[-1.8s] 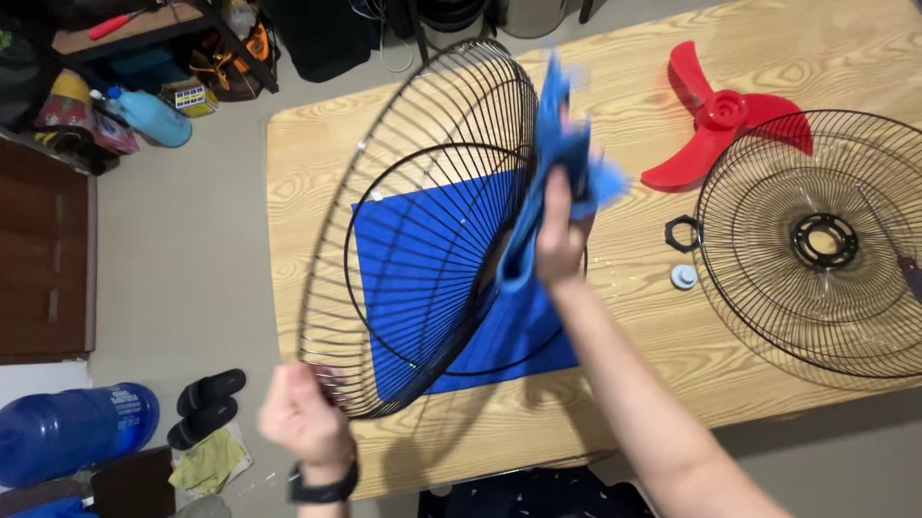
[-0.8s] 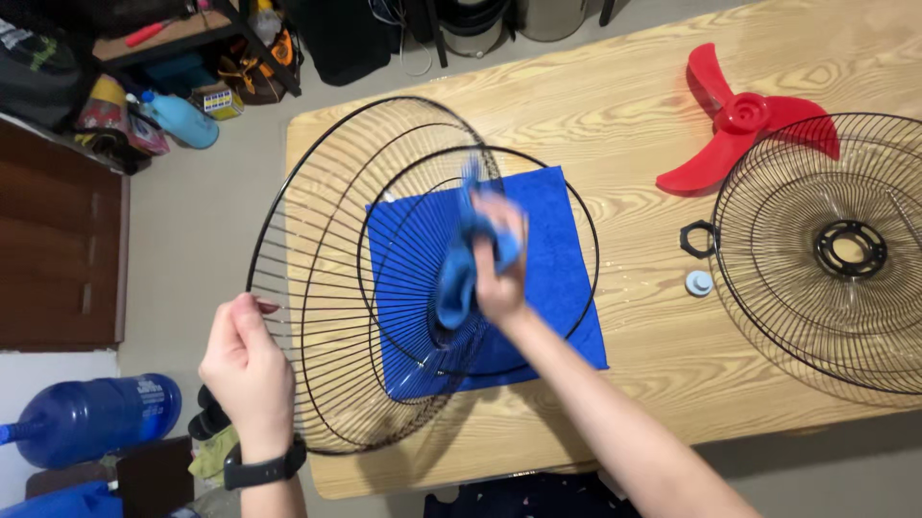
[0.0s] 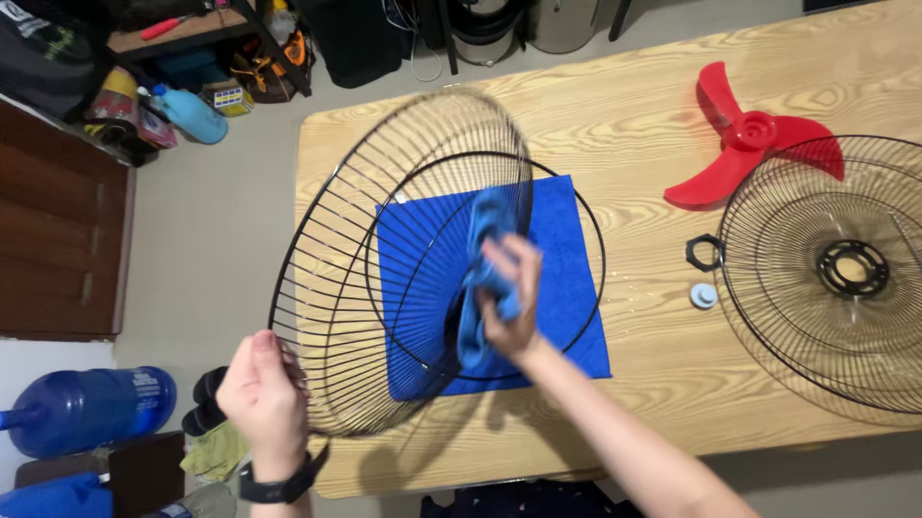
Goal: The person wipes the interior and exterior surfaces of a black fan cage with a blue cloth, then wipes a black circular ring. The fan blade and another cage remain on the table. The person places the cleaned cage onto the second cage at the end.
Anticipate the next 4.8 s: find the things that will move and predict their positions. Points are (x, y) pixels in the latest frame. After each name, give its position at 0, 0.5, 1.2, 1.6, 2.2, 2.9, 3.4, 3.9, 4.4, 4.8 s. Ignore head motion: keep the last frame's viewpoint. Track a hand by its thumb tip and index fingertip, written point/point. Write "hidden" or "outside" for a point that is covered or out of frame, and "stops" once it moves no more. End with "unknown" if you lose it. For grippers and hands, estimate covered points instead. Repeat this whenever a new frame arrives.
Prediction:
black wire fan cage with solid hub: (403, 265) (449, 274) (448, 260) (411, 243) (385, 243) (456, 228) (458, 242) (419, 248) (403, 241) (444, 206)
light blue cleaning cloth: (487, 273) (558, 108) (392, 168) (478, 296) (438, 226) (578, 173) (417, 163) (494, 272) (441, 264) (526, 233)
left hand: (260, 336)/(289, 357) (327, 379)/(355, 388) (340, 226)/(359, 239) (280, 234)/(311, 263) (240, 251)/(270, 281) (335, 355)/(357, 368) (297, 269)/(334, 262) (281, 242)/(290, 232) (263, 257)/(281, 261) (296, 330)/(325, 347)
right hand: (479, 286)/(485, 245) (531, 127)/(554, 66) (379, 155)/(381, 111) (478, 310)/(462, 264) (414, 259)/(425, 207) (585, 170)/(576, 139) (372, 176)/(395, 135) (477, 266)/(478, 226) (421, 281)/(424, 231) (531, 253)/(533, 223)

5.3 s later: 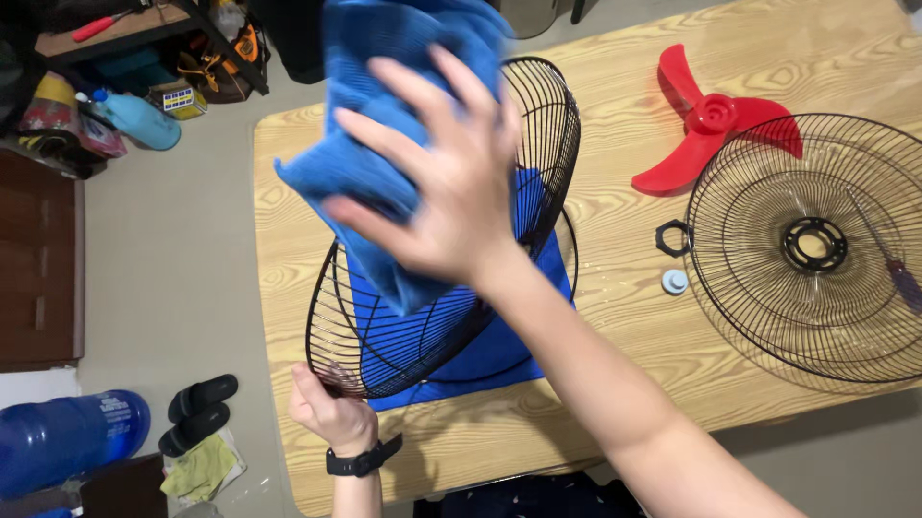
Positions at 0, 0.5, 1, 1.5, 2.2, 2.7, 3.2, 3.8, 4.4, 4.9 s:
black wire fan cage with solid hub: (447, 252) (415, 236) (405, 240) (388, 247) (438, 249) (418, 238) (406, 233) (376, 243) (422, 248) (429, 242)
light blue cleaning cloth: (396, 144) (357, 193) (369, 173) (461, 299) (374, 204) (387, 225) (410, 225) (423, 275) (460, 162) (377, 197)
left hand: (294, 369)/(330, 384) (231, 260)/(284, 291) (254, 259)/(281, 290) (228, 322)/(265, 353) (299, 377)/(338, 391) (221, 259)/(291, 256) (255, 254)/(280, 267) (218, 281)/(247, 313) (281, 371)/(315, 384) (256, 321)/(289, 332)
right hand: (357, 219)/(376, 148) (345, 261)/(337, 216) (369, 232)/(370, 172) (451, 308)/(453, 269) (293, 220)/(341, 170) (369, 262)/(367, 210) (415, 238)/(422, 184) (411, 300)/(415, 250) (421, 209)/(442, 124) (363, 196)/(376, 140)

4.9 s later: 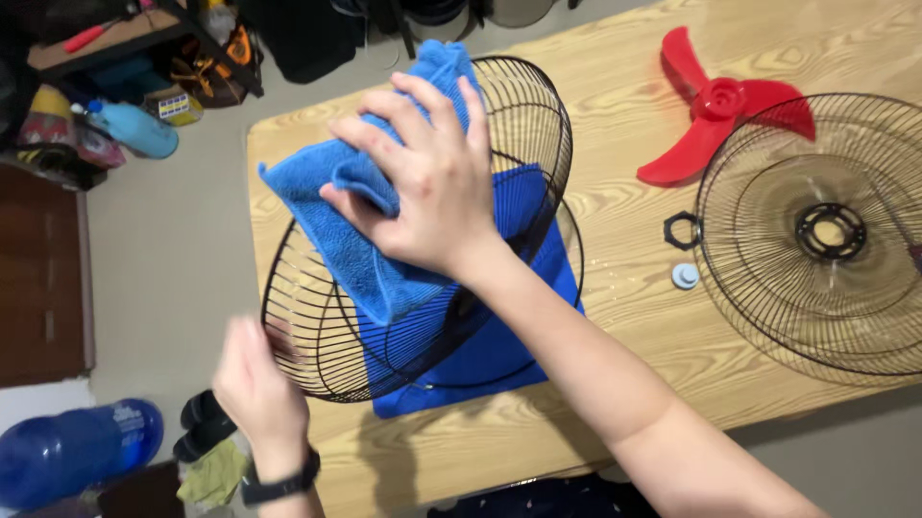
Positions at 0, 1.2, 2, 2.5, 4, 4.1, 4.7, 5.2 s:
black wire fan cage with solid hub: (424, 245) (384, 225) (412, 221) (450, 274) (441, 220) (448, 216) (434, 206) (417, 204)
light blue cleaning cloth: (367, 201) (502, 255) (491, 223) (589, 240) (356, 311) (364, 332) (381, 369) (431, 386)
left hand: (249, 329)/(284, 339) (218, 243)/(241, 278) (249, 238)/(262, 281) (302, 236)/(301, 244) (327, 327)/(343, 297) (320, 328)/(335, 295) (299, 330)/(315, 295) (282, 332)/(293, 292)
right hand: (353, 200)/(364, 143) (520, 264)/(498, 229) (510, 235)/(510, 177) (558, 250)/(551, 202) (388, 357)/(369, 328) (408, 353)/(388, 329) (434, 377)/(393, 345) (480, 369)/(433, 365)

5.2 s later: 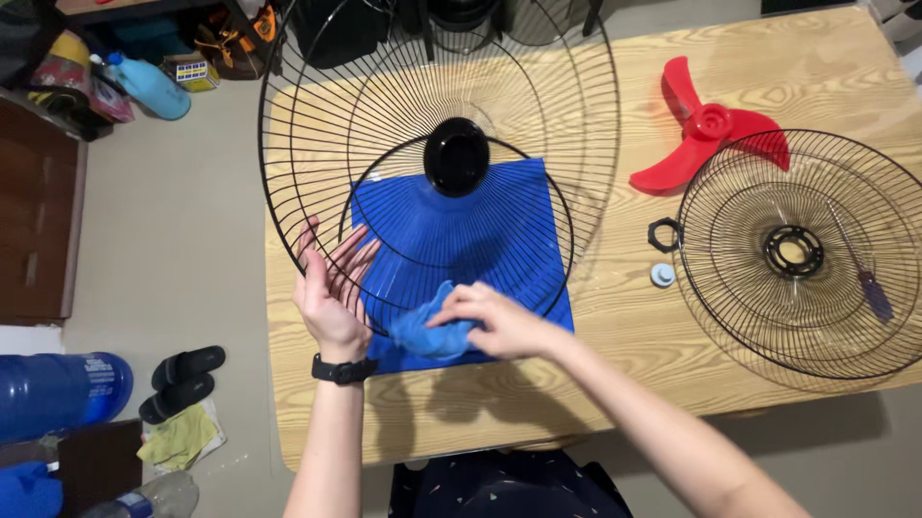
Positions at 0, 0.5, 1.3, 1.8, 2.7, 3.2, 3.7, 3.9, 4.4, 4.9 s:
black wire fan cage with solid hub: (444, 152) (420, 153) (423, 177) (404, 186) (419, 196) (426, 215) (443, 222) (452, 228) (466, 241) (466, 233)
light blue cleaning cloth: (429, 327) (481, 299) (574, 152) (561, 100) (472, 144) (472, 123) (499, 10) (428, 177) (389, 53) (370, 158)
left hand: (302, 248)/(314, 217) (281, 256)/(284, 220) (293, 295)/(300, 262) (266, 306)/(282, 268) (253, 314)/(278, 275) (251, 320)/(275, 279) (269, 312)/(289, 276) (268, 312)/(293, 275) (285, 299)/(310, 271) (307, 291)/(325, 260)
right hand: (477, 318)/(435, 307) (512, 288)/(482, 282) (553, 201)/(555, 159) (565, 146)/(539, 111) (502, 172)/(460, 165) (493, 152)/(463, 154) (517, 58)/(469, 29) (456, 186)/(431, 195) (442, 94)/(392, 89) (398, 165)/(363, 173)

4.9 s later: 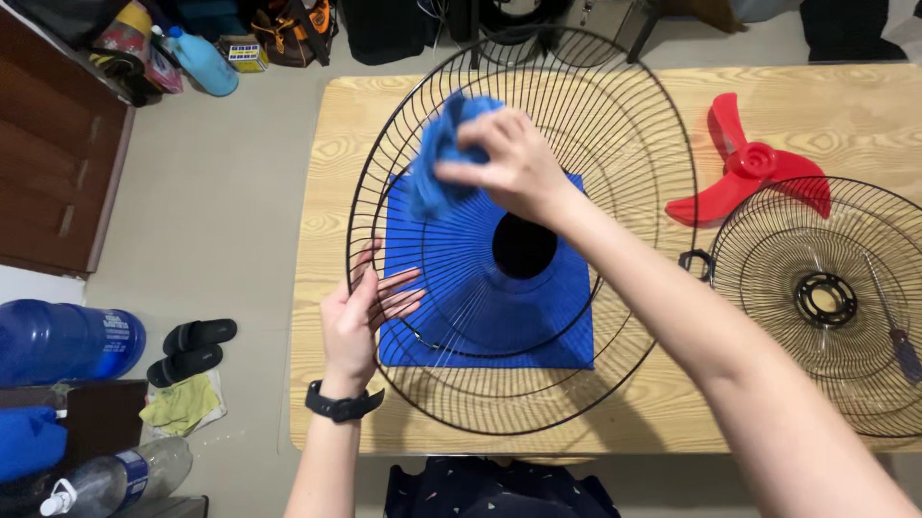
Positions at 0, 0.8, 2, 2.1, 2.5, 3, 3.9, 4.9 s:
black wire fan cage with solid hub: (523, 235) (533, 200) (909, 293) (900, 303) (883, 304) (873, 316) stops
light blue cleaning cloth: (447, 151) (440, 216) (834, 485) (842, 485) (844, 484) (776, 438) (579, 326) (532, 113)
black circular ring: (487, 249) (487, 249) (487, 249) (487, 249) (487, 249) (487, 249) (508, 262) (539, 197)
left hand: (366, 269)/(381, 243) (391, 252)/(394, 226) (738, 252)/(736, 259) (737, 258)/(734, 267) (716, 273)/(699, 270) (685, 290)/(681, 292) (395, 263)/(387, 260) (468, 204)/(468, 187)
right hand: (470, 161)/(439, 164) (465, 233)/(455, 202) (881, 454)/(867, 445) (891, 453)/(874, 450) (906, 459)/(878, 456) (846, 420)/(788, 410) (617, 318)/(593, 309) (500, 218)/(472, 137)

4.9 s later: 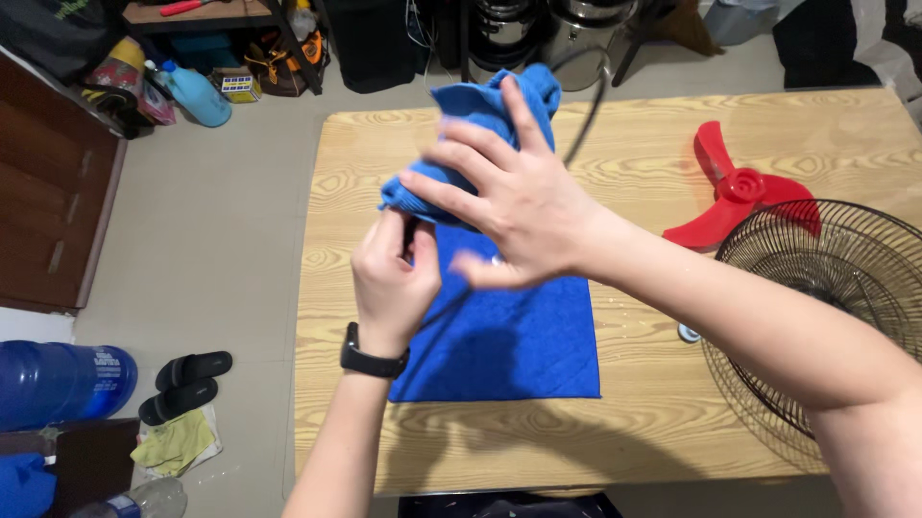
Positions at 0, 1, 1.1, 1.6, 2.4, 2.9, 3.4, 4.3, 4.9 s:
light blue cleaning cloth: (475, 141) (600, 103) (557, 143) (573, 165) (640, 99) (583, 149) (635, 137) (638, 134) (649, 123)
black circular ring: (497, 216) (512, 243) (518, 240) (507, 239) (532, 206) (518, 239) (493, 224) (491, 232) (525, 226)
left hand: (425, 226)/(423, 210) (411, 286)/(407, 266) (422, 279)/(416, 260) (405, 288)/(399, 278) (421, 225)/(429, 222) (362, 282)/(387, 298) (313, 287)/(340, 313) (339, 276)/(349, 284) (423, 218)/(435, 223)
right hand: (452, 240)/(420, 165) (481, 149)/(503, 158) (432, 211)/(468, 195) (487, 175)/(510, 158) (488, 138)/(516, 146) (534, 107)/(555, 121) (590, 82)/(602, 104) (601, 67)/(618, 106) (513, 137)/(542, 157)

